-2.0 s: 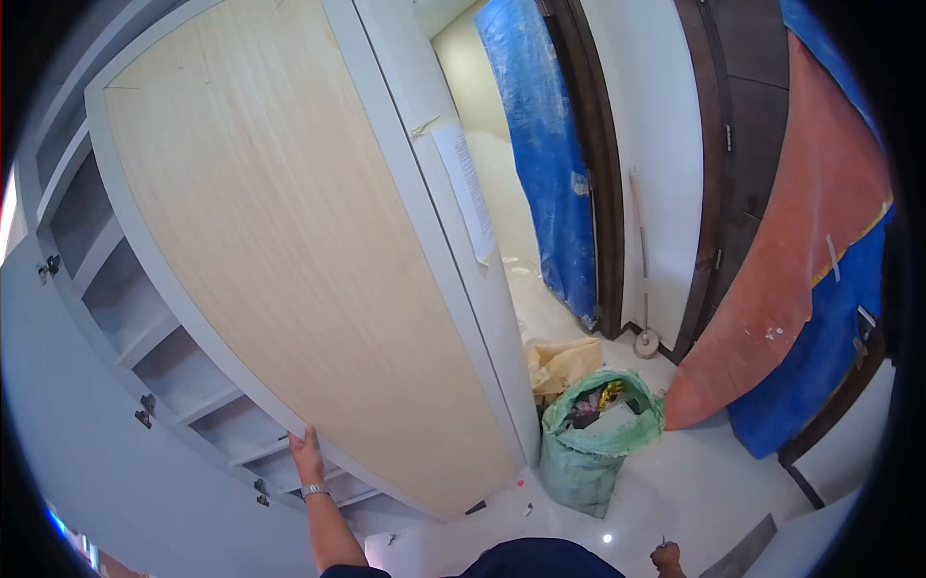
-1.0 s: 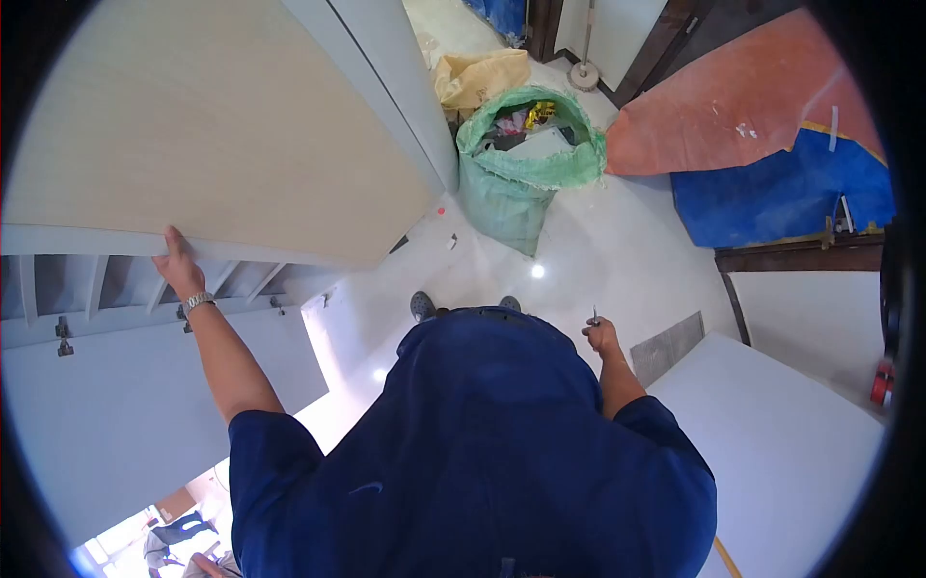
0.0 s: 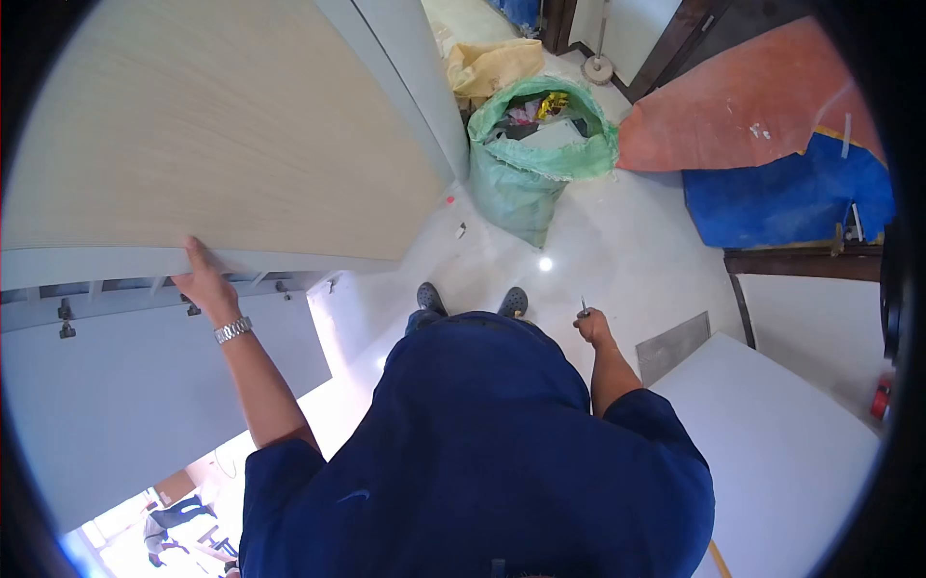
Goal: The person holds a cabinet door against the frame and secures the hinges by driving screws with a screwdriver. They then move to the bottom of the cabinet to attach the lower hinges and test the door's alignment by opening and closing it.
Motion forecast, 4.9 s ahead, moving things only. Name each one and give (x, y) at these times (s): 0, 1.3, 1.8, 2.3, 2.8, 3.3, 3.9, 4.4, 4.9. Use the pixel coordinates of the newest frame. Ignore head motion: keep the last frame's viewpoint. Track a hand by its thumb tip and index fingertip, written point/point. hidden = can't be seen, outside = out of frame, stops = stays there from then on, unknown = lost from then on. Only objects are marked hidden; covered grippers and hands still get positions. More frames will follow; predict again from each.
tall cabinet door with wood-grain front and white back: (224, 144) (196, 197) (201, 193) (301, 136) (409, 75) (434, 56) (449, 73) (446, 73) (456, 67)
black and yellow screwdriver: (584, 312) (244, 361) (274, 364) (291, 277) (311, 225) (294, 210) (313, 217) (290, 247) (298, 245)
left hand: (191, 237)/(178, 236) (254, 370)/(241, 337) (270, 379)/(277, 359) (294, 296)/(302, 285) (310, 235)/(316, 228) (290, 220)/(299, 213) (312, 223)/(315, 222) (287, 249)/(285, 250) (298, 247)/(297, 246)
right hand: (576, 322)/(580, 316) (237, 379)/(230, 350) (231, 382)/(260, 318) (320, 308)/(339, 282) (413, 276)/(455, 259) (425, 254)/(478, 255) (438, 248)/(500, 252) (440, 241)/(502, 245) (459, 244)/(511, 249)

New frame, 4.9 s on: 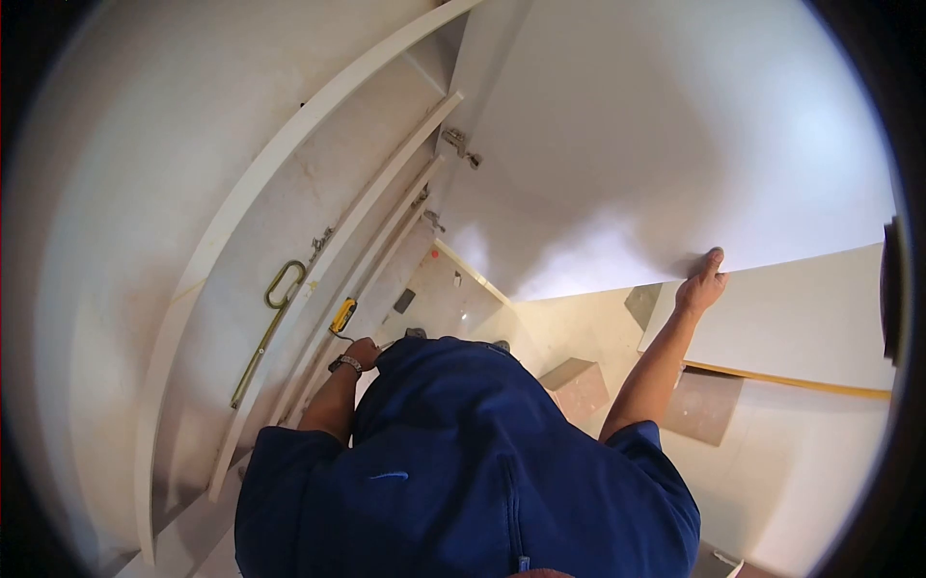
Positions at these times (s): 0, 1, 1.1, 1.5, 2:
tall cabinet door with wood-grain front and white back: (634, 144) (637, 142) (638, 142) (672, 111) (734, 63)
black and yellow screwdriver: (378, 350) (374, 348) (375, 342) (417, 300) (500, 231)
left hand: (382, 351)/(372, 352) (376, 349)/(363, 351) (380, 346)/(366, 345) (423, 307)/(418, 305) (494, 256)/(497, 214)

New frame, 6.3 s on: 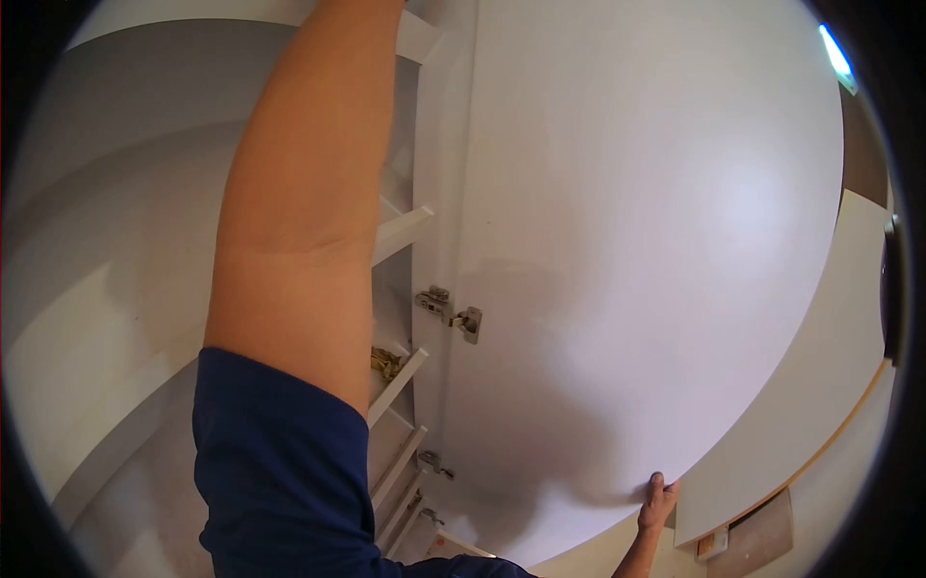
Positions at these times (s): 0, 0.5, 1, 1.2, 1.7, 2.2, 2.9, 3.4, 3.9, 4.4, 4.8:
tall cabinet door with wood-grain front and white back: hidden hidden (627, 307) (625, 312) (605, 318) (606, 323) (606, 313) (606, 315) (598, 323) stops
black and yellow screwdriver: hidden hidden hidden (464, 261) (408, 340) (411, 333) (410, 334) (420, 329) (415, 332) (412, 334) (419, 332)

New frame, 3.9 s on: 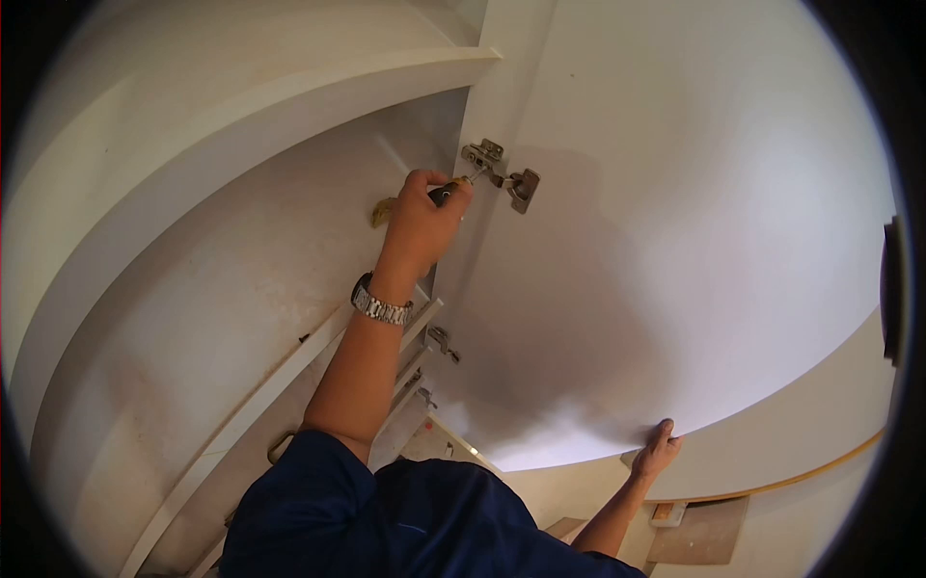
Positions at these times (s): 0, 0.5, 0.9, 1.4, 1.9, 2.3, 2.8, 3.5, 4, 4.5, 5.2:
tall cabinet door with wood-grain front and white back: (654, 237) (655, 236) (656, 236) (652, 237) (615, 292) (604, 309) stops
black and yellow screwdriver: (457, 185) (454, 185) (464, 183) (459, 183) (440, 326) (418, 370) (423, 361) stops
left hand: (465, 191)/(446, 184) (463, 182)/(444, 188) (468, 192)/(445, 181) (446, 168)/(432, 201) (445, 338)/(441, 324) (426, 373)/(421, 369) (428, 362)/(422, 360) (428, 360)/(423, 357) (429, 364)/(420, 351) (432, 358)/(430, 362) (420, 356)/(425, 365)

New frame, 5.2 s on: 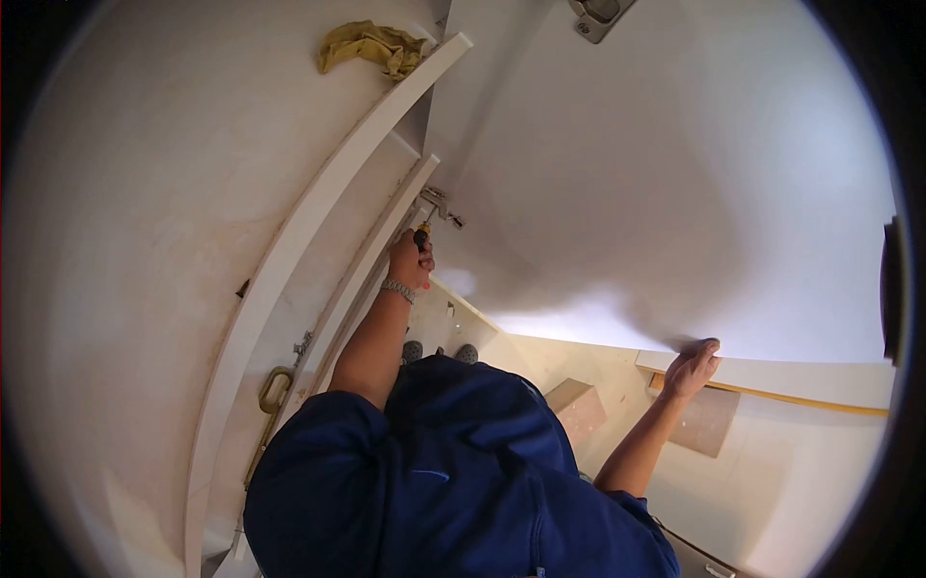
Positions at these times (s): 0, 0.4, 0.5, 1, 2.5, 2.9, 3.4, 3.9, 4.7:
tall cabinet door with wood-grain front and white back: (654, 179) (658, 181) (658, 182) (659, 182) (619, 236) (603, 235) (534, 253) (534, 232) (533, 229)
black and yellow screwdriver: (424, 231) (424, 229) (424, 229) (421, 226) (415, 376) (418, 382) (412, 298) (412, 272) (411, 273)
left hand: (415, 229)/(422, 239) (422, 230)/(426, 239) (418, 228)/(423, 238) (430, 227)/(418, 228) (422, 379)/(421, 382) (424, 382)/(424, 385) (416, 299)/(414, 301) (415, 273)/(412, 274) (415, 273)/(412, 274)
right hand: (715, 343)/(707, 342) (715, 345)/(706, 343) (715, 345)/(706, 343) (717, 346)/(707, 346) (665, 335)/(665, 325) (646, 331)/(643, 322) (635, 324)/(647, 319) (659, 316)/(671, 314) (662, 315)/(665, 310)

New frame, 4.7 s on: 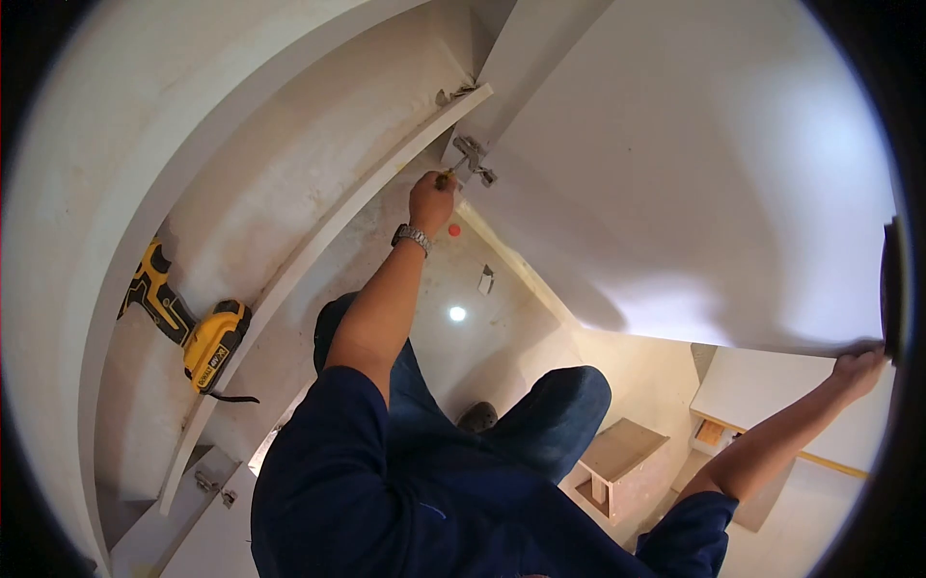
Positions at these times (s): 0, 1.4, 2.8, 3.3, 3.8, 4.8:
tall cabinet door with wood-grain front and white back: (687, 159) (698, 165) (819, 161) hidden hidden hidden
black and yellow screwdriver: (446, 178) (450, 176) (467, 356) hidden hidden hidden
left hand: (455, 178)/(447, 183) (439, 168)/(446, 184) (471, 365)/(472, 356) unknown

